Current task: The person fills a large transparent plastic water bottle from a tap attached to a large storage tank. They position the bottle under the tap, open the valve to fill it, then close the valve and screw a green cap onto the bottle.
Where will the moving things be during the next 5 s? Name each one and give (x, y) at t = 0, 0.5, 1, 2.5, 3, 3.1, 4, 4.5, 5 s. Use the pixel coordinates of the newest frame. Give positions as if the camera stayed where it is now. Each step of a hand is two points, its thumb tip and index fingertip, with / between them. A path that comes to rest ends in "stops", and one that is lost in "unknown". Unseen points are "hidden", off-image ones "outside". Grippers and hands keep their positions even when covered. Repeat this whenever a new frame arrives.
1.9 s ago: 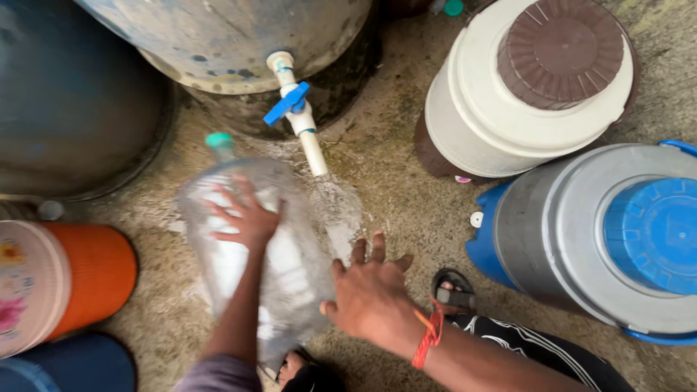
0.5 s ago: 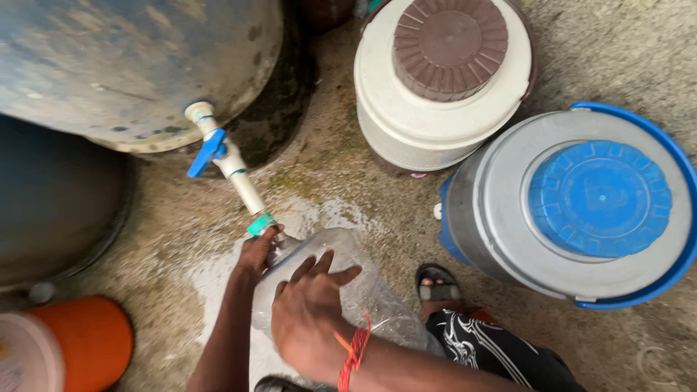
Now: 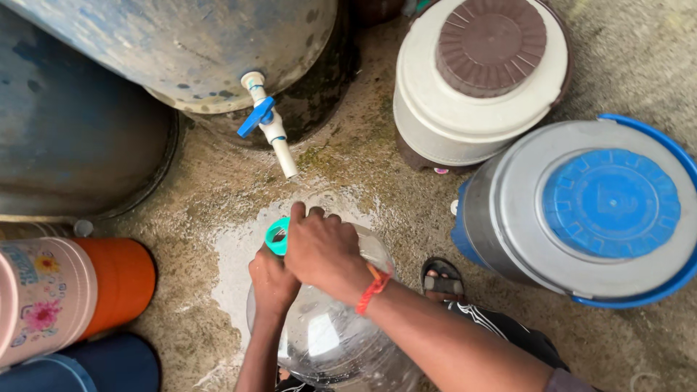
large clear plastic bottle with green cap: (327, 321) (339, 308) (336, 293) (337, 295) (337, 294) (341, 292) (345, 283) (344, 291) (361, 306)
left hand: (298, 245)/(288, 244) (327, 211)/(304, 215) (310, 192)/(293, 198) (288, 220)/(291, 216) (299, 224)/(295, 215) (302, 227)/(293, 216) (323, 234)/(298, 225) (326, 235)/(302, 222) (328, 239)/(312, 244)
right hand: (297, 241)/(307, 217) (311, 208)/(318, 197) (309, 193)/(315, 189) (331, 217)/(349, 186) (323, 214)/(333, 194) (326, 213)/(339, 196) (283, 197)/(315, 173) (296, 189)/(315, 179) (304, 208)/(313, 203)

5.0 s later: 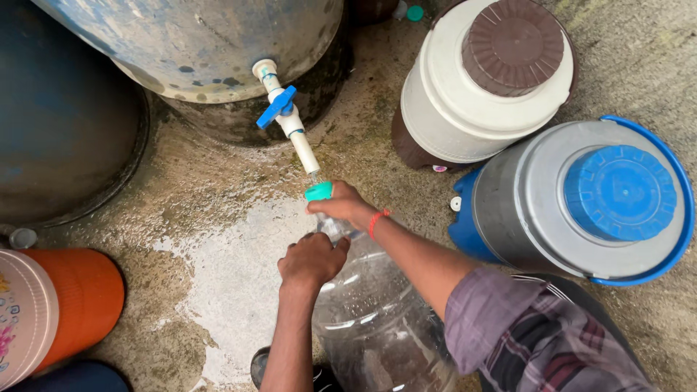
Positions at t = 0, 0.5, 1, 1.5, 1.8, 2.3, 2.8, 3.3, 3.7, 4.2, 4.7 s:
large clear plastic bottle with green cap: (376, 305) (349, 285) (344, 257) (349, 262) (348, 269) (349, 299) (334, 272) (325, 277) (321, 273) (327, 271) (341, 273)
left hand: (345, 238)/(323, 245) (345, 233)/(314, 200) (343, 213)/(302, 205) (357, 215)/(317, 206) (353, 212)/(316, 207) (361, 262)/(338, 229) (354, 242)/(330, 216) (337, 271)/(328, 246) (327, 267)/(309, 240) (318, 257)/(298, 241) (318, 258)/(285, 228)
right hand: (308, 208)/(315, 202) (306, 217)/(315, 186) (271, 133)/(281, 97) (264, 123)/(289, 109) (279, 113)/(282, 99) (322, 244)/(340, 238) (310, 227)/(328, 228) (293, 262)/(325, 254) (272, 252)/(303, 251) (270, 247)/(306, 260) (317, 213)/(306, 220)

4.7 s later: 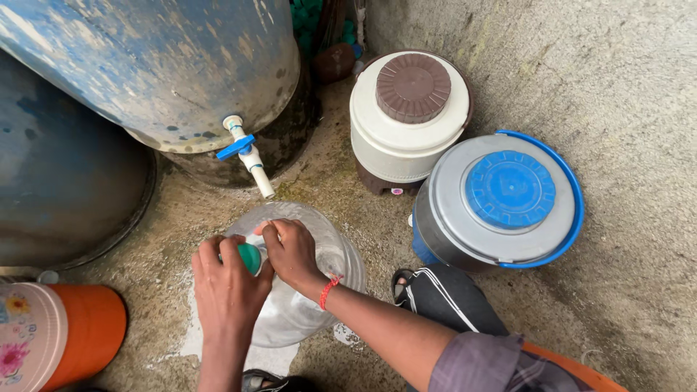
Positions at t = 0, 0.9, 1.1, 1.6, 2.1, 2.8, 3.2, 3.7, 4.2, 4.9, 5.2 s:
large clear plastic bottle with green cap: (289, 277) (294, 282) (293, 282) (285, 284) (288, 287) (283, 294) stops
left hand: (266, 263)/(235, 238) (239, 239)/(235, 264) (238, 244)/(233, 260) (222, 243)/(209, 261) (226, 250)/(216, 268) (218, 251)/(218, 273) (226, 255)/(221, 271) (230, 252)/(221, 276) (229, 254)/(220, 270) (220, 244)/(220, 270) (227, 243)/(227, 267)
right hand: (267, 228)/(261, 236) (289, 244)/(277, 241) (281, 242)/(273, 243) (250, 259)/(255, 249) (250, 273)/(258, 254) (261, 283)/(256, 259) (263, 282)/(256, 260) (257, 320)/(255, 264) (248, 314)/(257, 268) stops

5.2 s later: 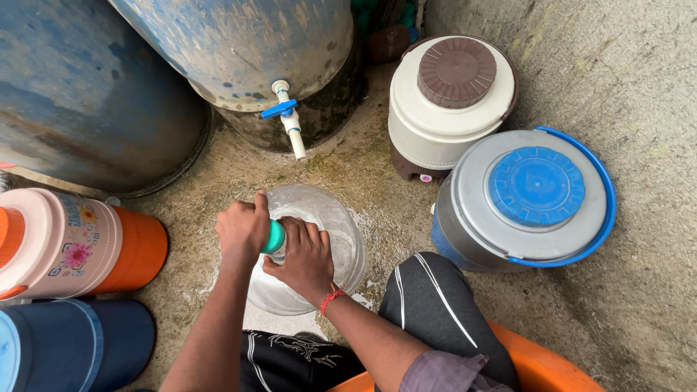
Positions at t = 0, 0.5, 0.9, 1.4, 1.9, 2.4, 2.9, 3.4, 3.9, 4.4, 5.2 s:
left hand: (261, 192)/(257, 215) (270, 206)/(260, 220) (267, 202)/(259, 223) (323, 244)/(275, 209) (332, 225)/(290, 203) (330, 216)/(288, 210) (331, 219)/(290, 207) (335, 219)/(293, 204) (338, 224)/(289, 207) stops
right hand: (269, 259)/(283, 221) (268, 259)/(285, 220) (274, 259)/(288, 217) (289, 221)/(284, 201) (309, 233)/(300, 210) (311, 231)/(296, 209) (296, 231)/(271, 209) (278, 223)/(285, 210) (279, 226)/(290, 211) (284, 224)/(297, 210) (268, 214)/(283, 207)

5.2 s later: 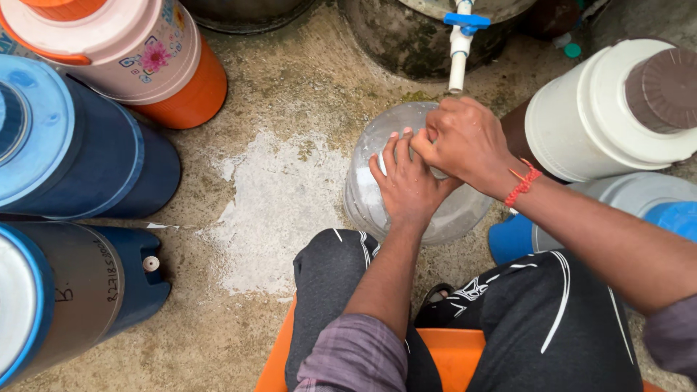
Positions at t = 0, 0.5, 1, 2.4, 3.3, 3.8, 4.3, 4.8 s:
large clear plastic bottle with green cap: (420, 174) (423, 175) (422, 174) (424, 174) (440, 172) (421, 177) (417, 177) (411, 177)
left hand: (464, 179)/(421, 135) (463, 181)/(419, 138) (465, 183)/(421, 138) (465, 184)/(419, 141) (443, 157)/(427, 116) (444, 111)/(414, 125) (452, 149)/(430, 145) (436, 156)/(424, 156)
right hand: (421, 135)/(438, 137) (422, 132)/(447, 141) (423, 133)/(449, 144) (428, 136)/(448, 141) (502, 163)/(506, 143) (397, 187)/(434, 141) (393, 194)/(404, 140) (384, 188)/(403, 142)

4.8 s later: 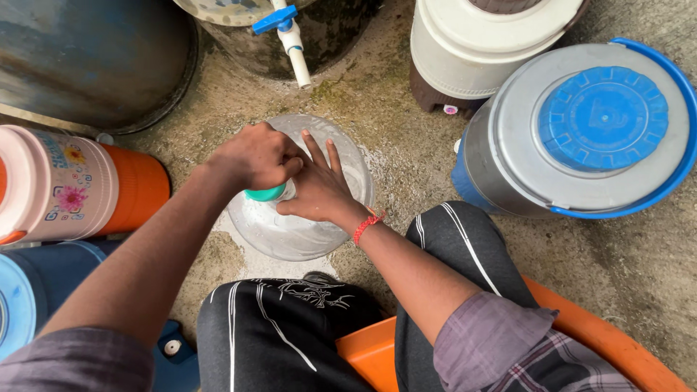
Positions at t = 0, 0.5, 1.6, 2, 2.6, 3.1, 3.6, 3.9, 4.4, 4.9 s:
large clear plastic bottle with green cap: (300, 188) (298, 188) (297, 186) (297, 186) (298, 189) (299, 188) (294, 185) (293, 183) (299, 173) (298, 177)
left hand: (298, 164)/(297, 164) (306, 163)/(297, 169) (314, 174)/(288, 168) (317, 181)/(285, 170) (303, 178)/(289, 177) (305, 176)/(290, 174) (281, 160)/(277, 151) (243, 196)/(249, 172) (268, 180)/(261, 186) (255, 178)/(261, 192)
right hand: (284, 209)/(285, 156) (270, 214)/(287, 149) (272, 214)/(285, 163) (274, 213)/(287, 164) (278, 215)/(289, 161) (277, 215)/(291, 163) (276, 210)/(283, 153) (273, 206)/(277, 157) (278, 194)/(291, 143) (280, 198)/(286, 150)

